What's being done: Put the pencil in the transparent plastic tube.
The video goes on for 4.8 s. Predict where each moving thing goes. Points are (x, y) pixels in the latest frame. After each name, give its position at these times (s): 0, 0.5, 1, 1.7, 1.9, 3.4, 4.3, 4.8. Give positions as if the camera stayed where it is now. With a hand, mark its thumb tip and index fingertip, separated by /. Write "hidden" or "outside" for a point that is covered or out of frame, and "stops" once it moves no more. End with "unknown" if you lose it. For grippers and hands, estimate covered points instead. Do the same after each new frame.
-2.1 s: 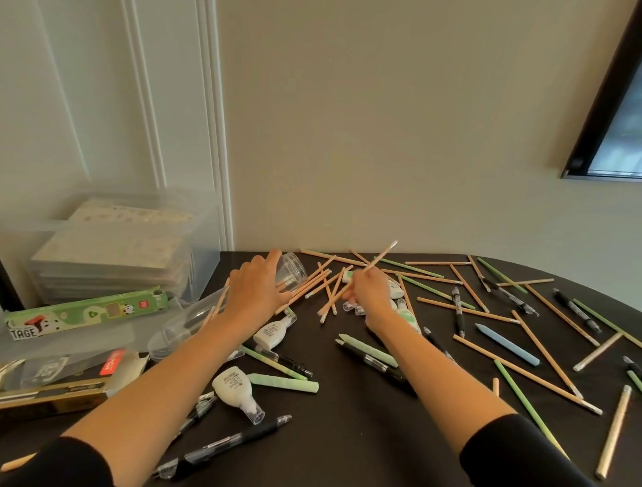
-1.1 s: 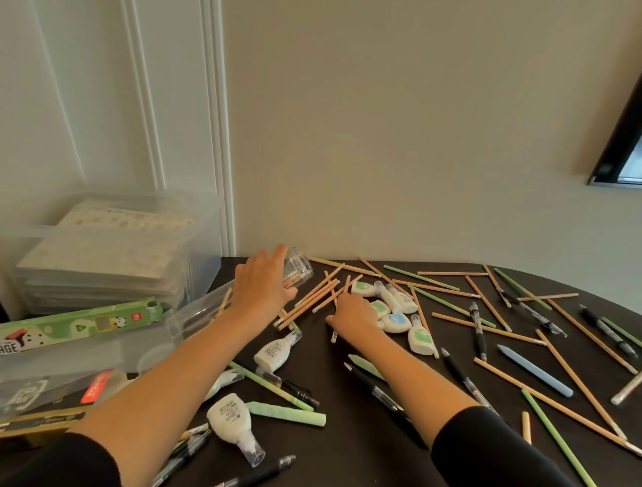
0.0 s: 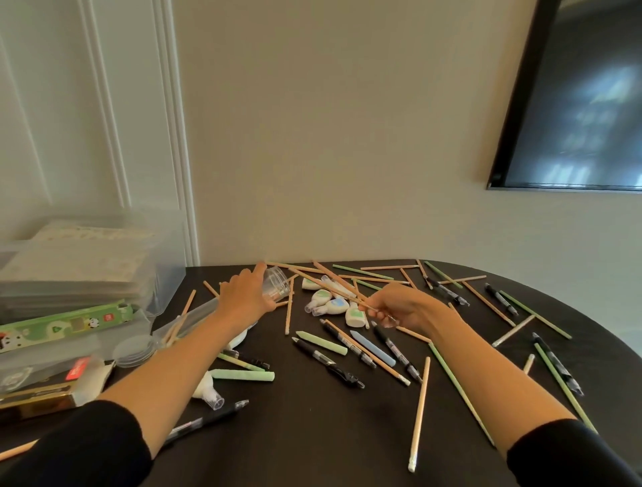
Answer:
transparent plastic tube: (219, 308) (224, 297) (196, 306) (200, 293) (199, 294) (169, 299) (196, 291) (174, 290)
pair of wooden pencils: (346, 292) (306, 293) (253, 284) (177, 310) (174, 313) hidden hidden hidden
pair of wooden pencils: (290, 304) (290, 304) (290, 304) (290, 304) (290, 304) (257, 299) (260, 273) (228, 272)
left hand: (277, 301)/(265, 272) (284, 309)/(287, 269) (265, 290)/(253, 248) (259, 290)/(252, 249) (254, 289)/(247, 250) (221, 284)/(211, 252) (251, 288)/(245, 254) (234, 280)/(225, 246)
right hand: (369, 309)/(356, 313) (331, 297)/(329, 305) (294, 267)/(278, 265) (299, 264)/(274, 269) (304, 268)/(286, 270) (287, 297)/(285, 296) (302, 261)/(295, 259) (268, 249)/(254, 261)

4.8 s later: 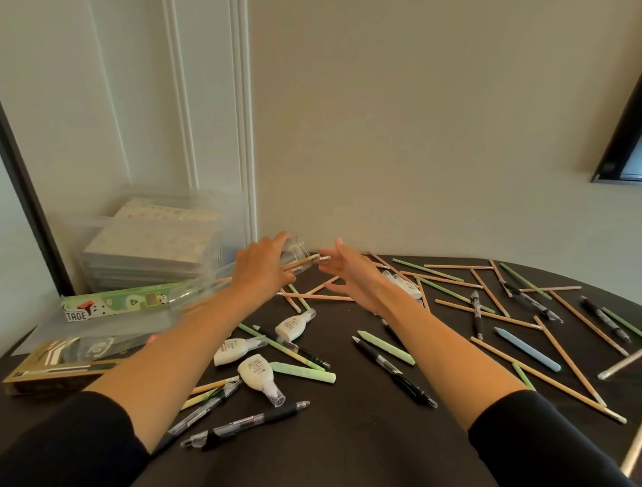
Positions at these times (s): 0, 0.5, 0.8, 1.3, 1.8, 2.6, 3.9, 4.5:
transparent plastic tube: (239, 278) (240, 280) (240, 285) (223, 280) (219, 284) (249, 283) (272, 287) (294, 296)
pair of wooden pencils: (316, 297) (316, 297) (310, 295) (281, 274) (275, 291) (345, 267) (366, 289) (361, 264)
left hand: (297, 272)/(289, 235) (287, 261)/(269, 231) (279, 252)/(258, 234) (269, 251)/(248, 230) (264, 258)/(244, 237) (297, 268)/(284, 236) (335, 296)/(333, 255) (350, 283)/(333, 243)
right hand: (334, 243)/(317, 253) (319, 271)/(318, 269) (329, 297)/(327, 295) (281, 274)/(274, 275) (272, 301)/(285, 295) (361, 280)/(353, 288) (398, 283)/(379, 275) (367, 261)/(347, 255)

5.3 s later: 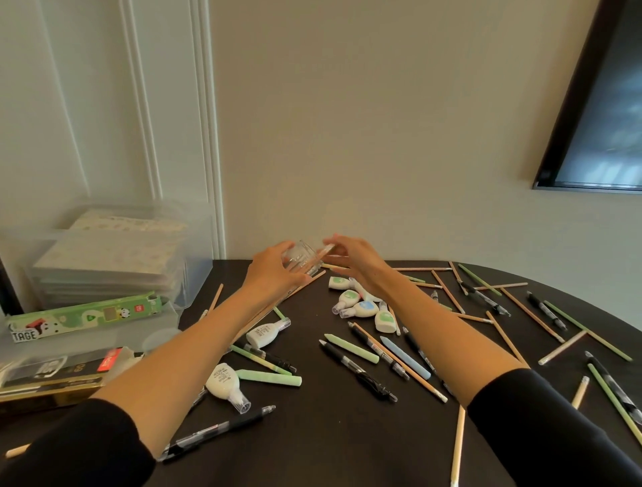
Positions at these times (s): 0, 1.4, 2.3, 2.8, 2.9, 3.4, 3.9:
transparent plastic tube: (266, 286) (272, 311) (265, 306) (279, 309) (292, 313) (316, 328) (305, 330)
wooden pencil: (400, 362) (391, 333) (312, 286) hidden hidden hidden hidden
wooden pencil: (458, 442) (458, 442) (458, 442) (458, 442) (458, 442) (459, 443) (473, 379)
left hand: (314, 276)/(295, 238) (332, 311)/(319, 263) (324, 300)/(310, 257) (343, 309)/(330, 262) (355, 313)/(340, 264) (379, 332)/(363, 277) (372, 332)/(358, 279)
right hand: (334, 238)/(318, 248) (386, 333)/(393, 341) (344, 273)/(346, 268) (404, 317)/(404, 328) (429, 337)/(438, 345) (451, 407)/(467, 421) (441, 351)/(437, 356)

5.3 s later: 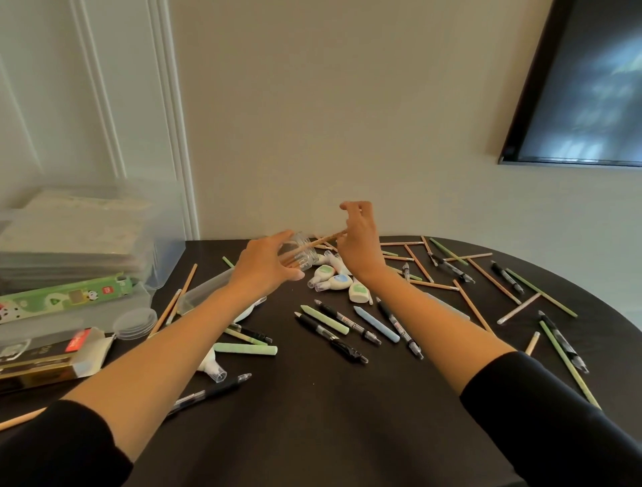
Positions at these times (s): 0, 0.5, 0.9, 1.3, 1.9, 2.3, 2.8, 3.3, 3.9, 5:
transparent plastic tube: (246, 276) (269, 279) (310, 280) (315, 283) (281, 277) (274, 270) (276, 261) (267, 263) (246, 267) (279, 271)
wooden pencil: (467, 335) (467, 335) (462, 327) (447, 290) (358, 256) (326, 251) hidden hidden hidden hidden
wooden pencil: (369, 283) (369, 283) (369, 283) (369, 283) (369, 283) (369, 283) (366, 279) (365, 239) (334, 245) hidden
left hand: (307, 271)/(293, 228) (326, 274)/(314, 235) (365, 282)/(351, 238) (373, 285)/(359, 241) (340, 277)/(329, 234) (330, 266)/(318, 231) (328, 258)/(315, 220) (320, 261)/(309, 220) (305, 267)/(295, 225) (335, 266)/(322, 224)
right hand: (347, 235)/(341, 204) (364, 270)/(351, 244) (461, 326)/(460, 307) (448, 291)/(448, 291) (370, 253)/(364, 233) (354, 252)/(340, 241) (369, 286)/(380, 285) (384, 245)/(378, 251) (379, 242)/(370, 243) (407, 262)/(396, 265)

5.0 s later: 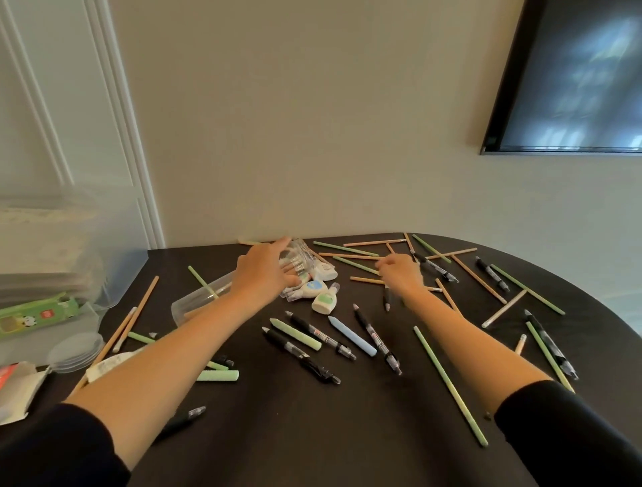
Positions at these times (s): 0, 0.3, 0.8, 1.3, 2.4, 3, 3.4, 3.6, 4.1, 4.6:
transparent plastic tube: (241, 284) (268, 275) (275, 277) (236, 284) (96, 318) outside outside (5, 345) (22, 326) outside
pair of wooden pencils: (395, 284) (400, 281) (388, 262) (352, 254) (100, 287) hidden hidden hidden hidden hidden
wooden pencil: (136, 312) (136, 312) (136, 312) (136, 312) hidden (135, 312) (153, 289) (158, 257) (129, 281) (46, 299)
left hand: (303, 276)/(288, 229) (322, 270)/(310, 228) (327, 270)/(314, 230) (294, 266)/(279, 236) (163, 289)/(137, 250) (68, 305)/(33, 284) (78, 309)/(48, 277) (86, 306)/(59, 278) (116, 309)/(107, 260) (70, 303)/(43, 279)
right hand: (384, 265)/(374, 269) (418, 286)/(422, 282) (387, 264)/(388, 269) (366, 257)/(361, 259) (227, 235)/(189, 262) (128, 312)/(155, 307) (146, 290)/(159, 293) (179, 262)/(171, 269) (164, 265)/(158, 265) (134, 272)/(130, 285)

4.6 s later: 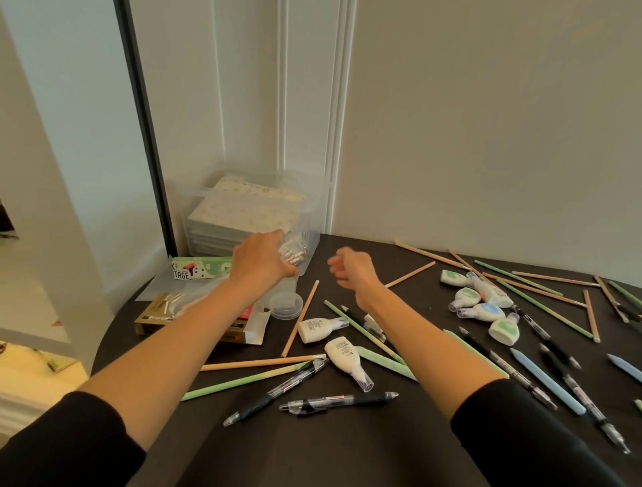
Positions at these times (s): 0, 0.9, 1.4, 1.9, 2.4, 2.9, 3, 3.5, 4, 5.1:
transparent plastic tube: (246, 281) (259, 282) (288, 278) (277, 283) (228, 302) (236, 305) (246, 305) (311, 294) (348, 284) (345, 265)
wooden pencil: (300, 318) (389, 246) (341, 263) hidden hidden hidden hidden hidden hidden hidden
wooden pencil: (260, 362) (260, 362) (260, 362) (260, 362) (259, 359) (294, 322) (315, 312) (442, 259) (393, 271) hidden
wooden pencil: (409, 275) (409, 275) (409, 275) (409, 275) (409, 275) (409, 275) (409, 275) (409, 275) (409, 275) (444, 259)
left hand: (300, 267)/(283, 243) (321, 278)/(312, 244) (352, 277)/(339, 233) (342, 279)/(327, 244) (296, 292)/(280, 250) (301, 294)/(288, 251) (309, 294)/(295, 257) (374, 292)/(361, 245) (411, 282)/(400, 240) (396, 268)/(387, 229)
right hand: (337, 253)/(328, 262) (405, 240)/(432, 238) (388, 250)/(364, 259) (382, 266)/(362, 271) (300, 350)/(300, 347) (333, 310)/(332, 310) (360, 287)/(357, 287) (501, 264)/(496, 263) (422, 258)/(416, 258) (447, 254)/(442, 247)

